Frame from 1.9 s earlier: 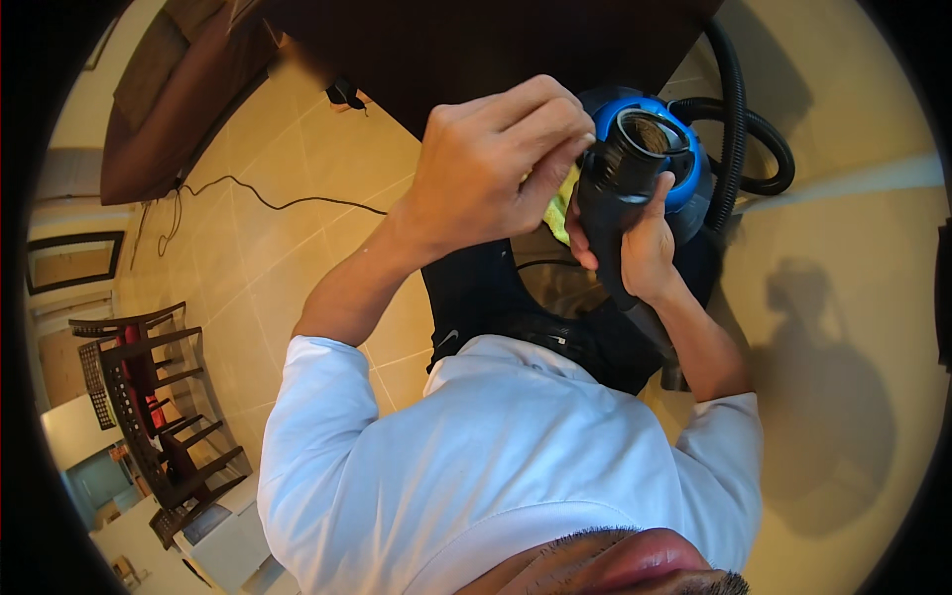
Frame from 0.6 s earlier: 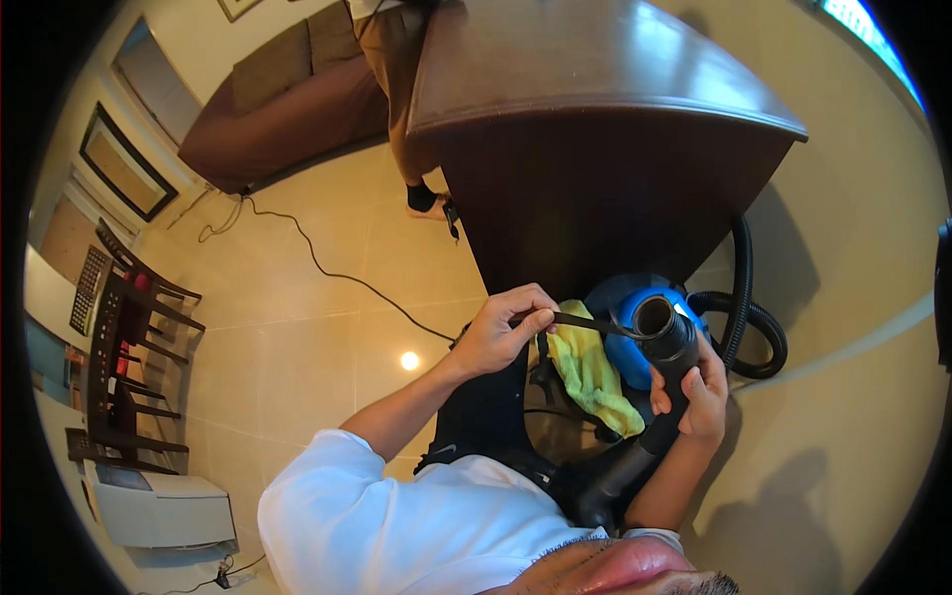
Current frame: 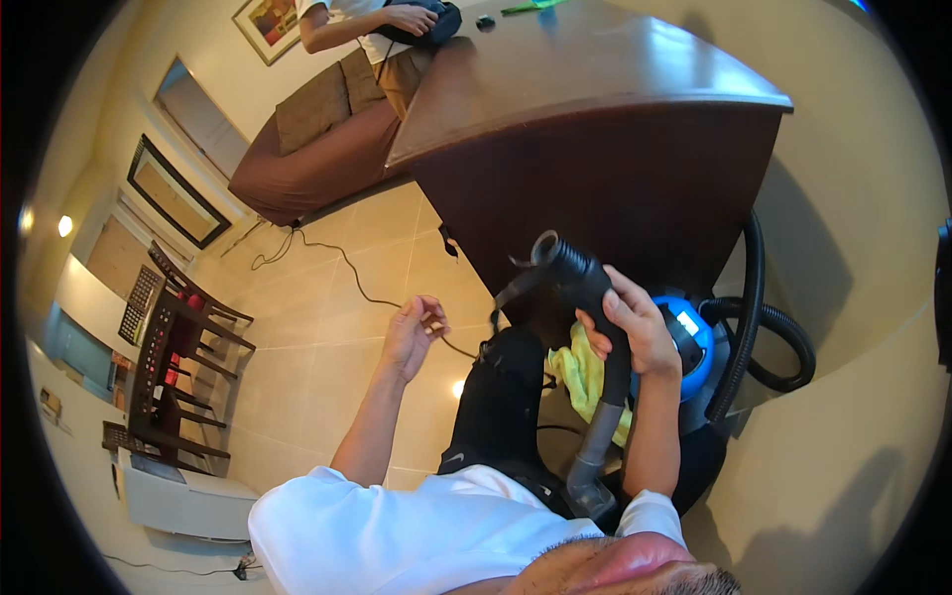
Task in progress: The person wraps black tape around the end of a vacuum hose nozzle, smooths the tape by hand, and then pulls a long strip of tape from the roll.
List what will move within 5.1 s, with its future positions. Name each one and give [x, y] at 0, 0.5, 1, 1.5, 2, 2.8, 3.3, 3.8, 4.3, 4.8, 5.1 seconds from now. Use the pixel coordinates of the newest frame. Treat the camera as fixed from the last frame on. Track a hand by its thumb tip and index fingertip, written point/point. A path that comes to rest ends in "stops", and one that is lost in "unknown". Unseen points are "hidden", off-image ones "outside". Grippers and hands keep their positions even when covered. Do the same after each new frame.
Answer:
black vacuum hose nozzle: [613, 342] [572, 346] [587, 315] [593, 317] [578, 373] [491, 412] [501, 394] [605, 440] [569, 335] [608, 387] [607, 376]
strip of black tape: [510, 290] [467, 285] [495, 284] [517, 294] [536, 277] [432, 269] [440, 300] [460, 324] [428, 301] [432, 324] [429, 306]
left hand: [416, 293]/[435, 304] [486, 293]/[489, 265] [516, 293]/[517, 273] [537, 302]/[532, 293] [524, 256]/[521, 254] [419, 233]/[419, 233] [407, 295]/[403, 291] [426, 322]/[424, 315] [378, 309]/[373, 305] [393, 319]/[388, 315] [379, 299]/[378, 295]
right hand: [605, 290]/[582, 284] [543, 312]/[533, 289] [567, 308]/[585, 277] [594, 301]/[590, 267] [625, 297]/[547, 314] [488, 368]/[463, 329] [468, 376]/[481, 339] [572, 472]/[553, 396] [543, 339]/[568, 298] [601, 368]/[571, 335] [575, 405]/[571, 328]

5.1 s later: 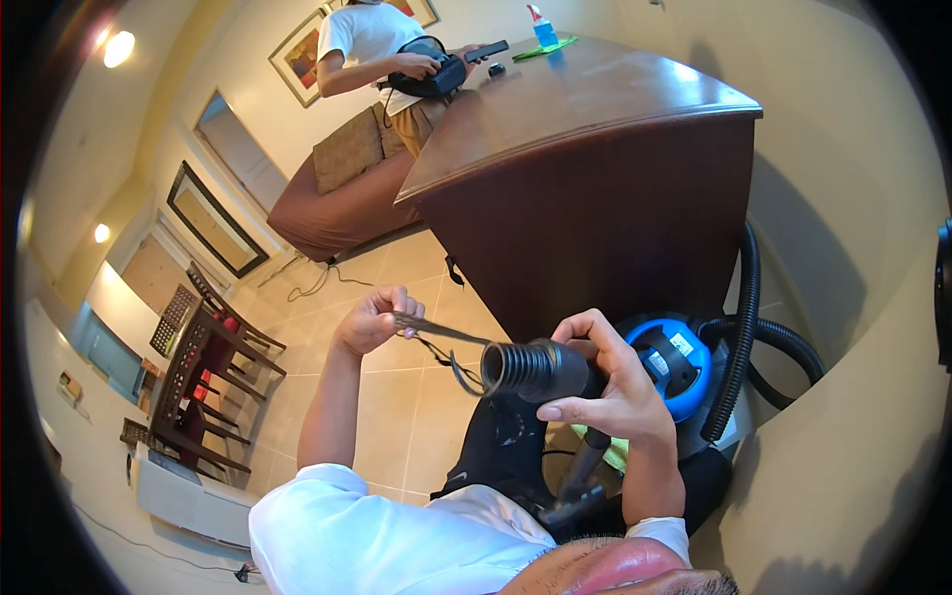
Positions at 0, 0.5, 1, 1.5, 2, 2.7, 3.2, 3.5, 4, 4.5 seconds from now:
black vacuum hose nozzle: [580, 384] [592, 375] [557, 380] [537, 375] [545, 371] [539, 394] [482, 447] [479, 449] [453, 379] [480, 370]
strip of black tape: [436, 329] [429, 332] [407, 344] [449, 370] [464, 344] [451, 356] [432, 347] [428, 351] [427, 306] [460, 288]
left hand: [392, 319]/[392, 318] [365, 321]/[371, 325] [352, 321]/[360, 336] [429, 370]/[457, 318] [482, 339]/[480, 317] [465, 340]/[460, 334] [422, 338]/[422, 329] [426, 341]/[425, 331] [423, 293]/[422, 293] [447, 283]/[445, 282]
right hand: [546, 407]/[550, 341] [570, 372]/[566, 326] [515, 362]/[510, 341] [500, 346]/[495, 330] [530, 323]/[514, 313] [517, 338]/[495, 335] [486, 370]/[438, 400] [467, 378]/[431, 413] [465, 380]/[483, 339] [459, 381]/[478, 364]

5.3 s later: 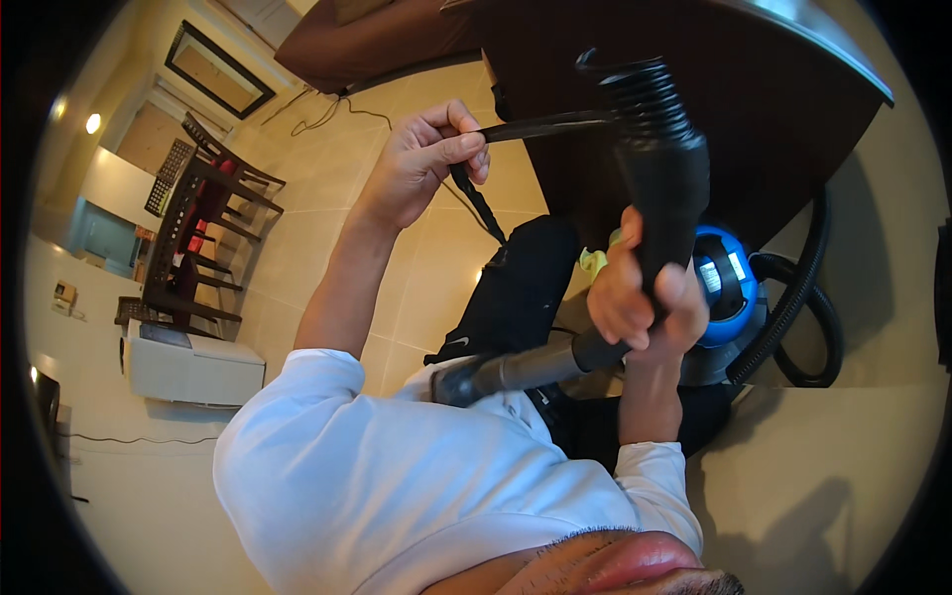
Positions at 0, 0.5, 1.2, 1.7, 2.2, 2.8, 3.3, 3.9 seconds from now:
black vacuum hose nozzle: [662, 253] [646, 220] [637, 236] [630, 246] [544, 289] [484, 252] [584, 268] [571, 247]
strip of black tape: [521, 129] [518, 160] [562, 155] [579, 115] [504, 148] [470, 149] [547, 227] [506, 194]
left hand: [473, 131]/[467, 139] [477, 175]/[486, 162] [562, 161]/[580, 137] [564, 140]/[554, 131] [476, 133]/[478, 129] [527, 172]/[501, 161] [569, 214]/[566, 196] [483, 207]/[473, 203]
right hand: [656, 268]/[618, 219] [639, 179]/[636, 164] [657, 197]/[628, 185] [668, 195]/[609, 186] [576, 211]/[509, 230] [491, 258]/[478, 230] [570, 277]/[565, 258] [555, 254]/[576, 234]

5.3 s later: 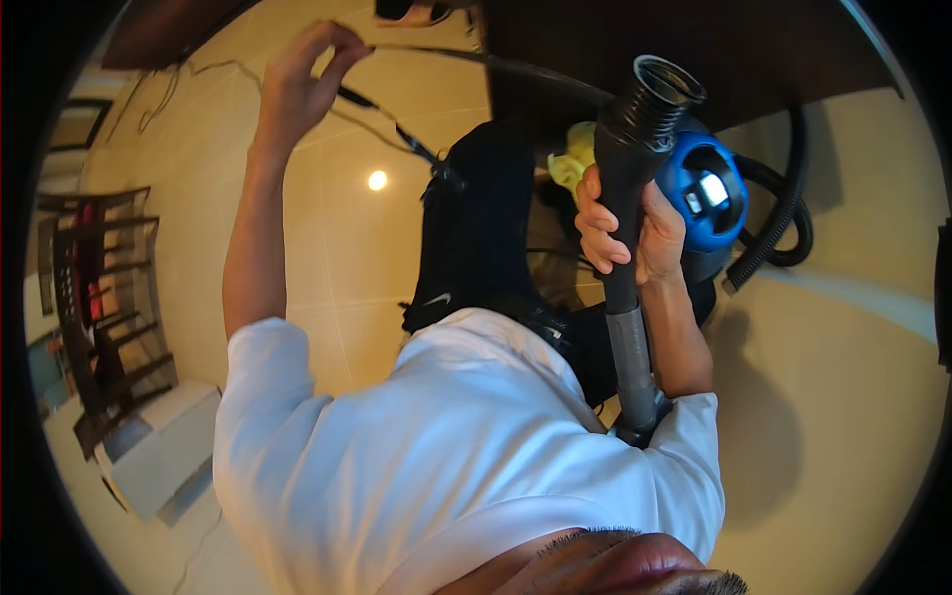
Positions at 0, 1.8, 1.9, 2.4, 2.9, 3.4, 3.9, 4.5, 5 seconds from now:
black vacuum hose nozzle: [620, 231] [608, 252] [630, 269] [702, 282] [709, 254] [718, 256] [700, 271] [593, 254] [673, 233]
strip of black tape: [461, 57] [582, 208] [590, 215] [583, 187] [615, 195] [679, 192] [667, 130] [528, 140] [492, 142]
left hand: [358, 41]/[348, 43] [581, 197]/[565, 202] [576, 204]/[555, 203] [542, 172]/[523, 175] [611, 191]/[639, 133] [672, 198]/[661, 197] [632, 110]/[622, 108] [488, 121]/[473, 117] [433, 126]/[424, 131]
right hand: [663, 163]/[589, 177] [573, 269]/[588, 228] [596, 297]/[606, 250] [676, 306]/[694, 259] [692, 266]/[712, 230] [716, 252]/[726, 227] [752, 222]/[693, 221] [607, 241]/[562, 210] [640, 254]/[666, 215]

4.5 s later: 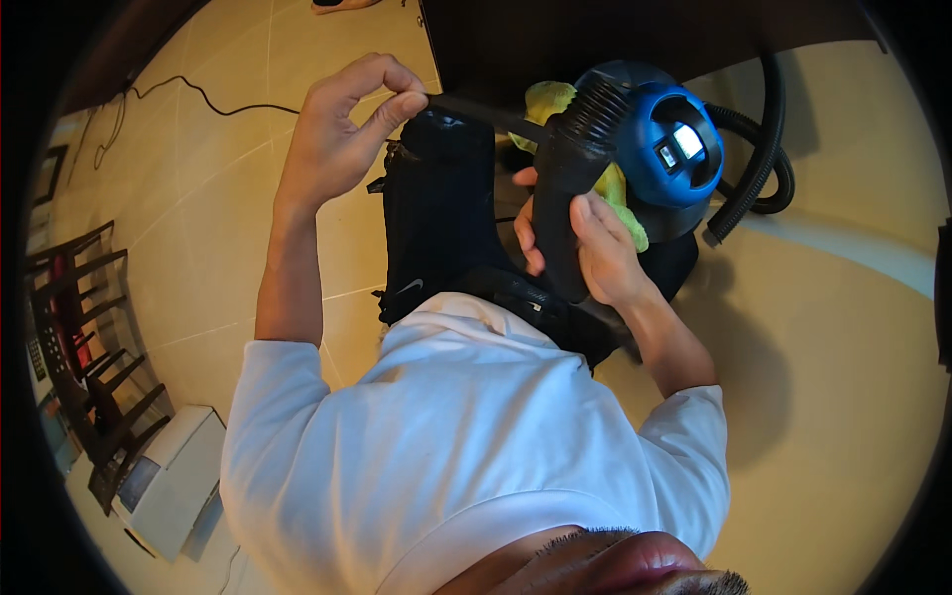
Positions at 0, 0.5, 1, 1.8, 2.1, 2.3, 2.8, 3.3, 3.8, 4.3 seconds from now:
black vacuum hose nozzle: [559, 223] [644, 191] [667, 199] [619, 223] [617, 230] [615, 210] [592, 274] [539, 236] [708, 230] [754, 250]
strip of black tape: [473, 112] [437, 119] [467, 110] [575, 137] [574, 148] [573, 156] [572, 175] [427, 137] [502, 132] [551, 112]
left hand: [426, 99]/[410, 97] [372, 113]/[363, 120] [401, 118]/[398, 125] [586, 147]/[578, 113] [585, 157]/[575, 140] [587, 160]/[576, 145] [571, 179]/[553, 167] [413, 119]/[392, 122] [439, 123]/[430, 130] [453, 90]/[445, 97]
right hand: [572, 208]/[520, 180] [611, 217]/[634, 171] [677, 148]/[641, 136] [642, 151]/[597, 150] [633, 164]/[600, 154] [601, 184]/[595, 157] [596, 217]/[558, 216] [525, 270]/[515, 230] [699, 250]/[697, 202] [783, 239]/[757, 156]

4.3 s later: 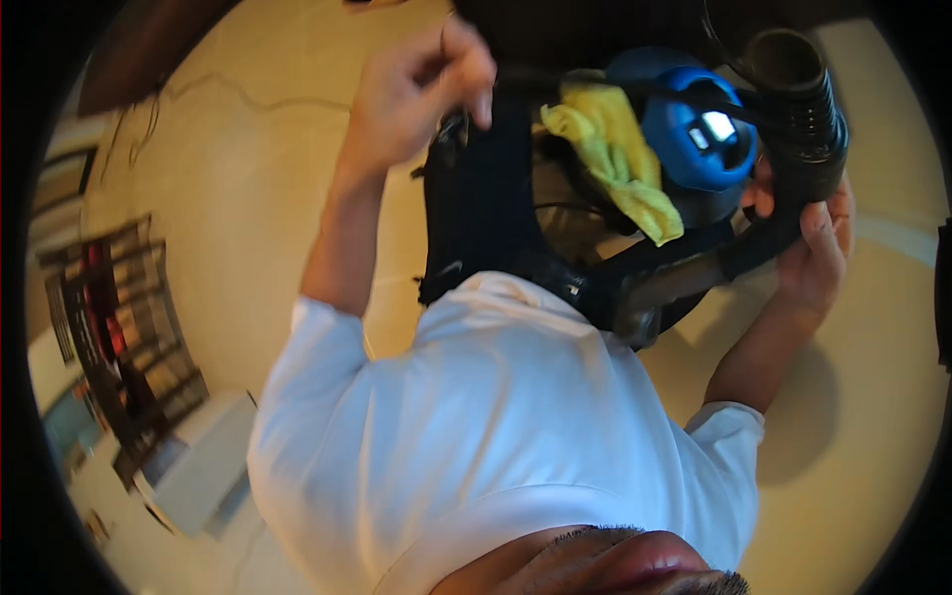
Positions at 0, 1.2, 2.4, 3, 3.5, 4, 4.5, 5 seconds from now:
black vacuum hose nozzle: [784, 216] [880, 133] hidden hidden hidden hidden hidden hidden
strip of black tape: [573, 86] hidden hidden hidden outside outside hidden hidden

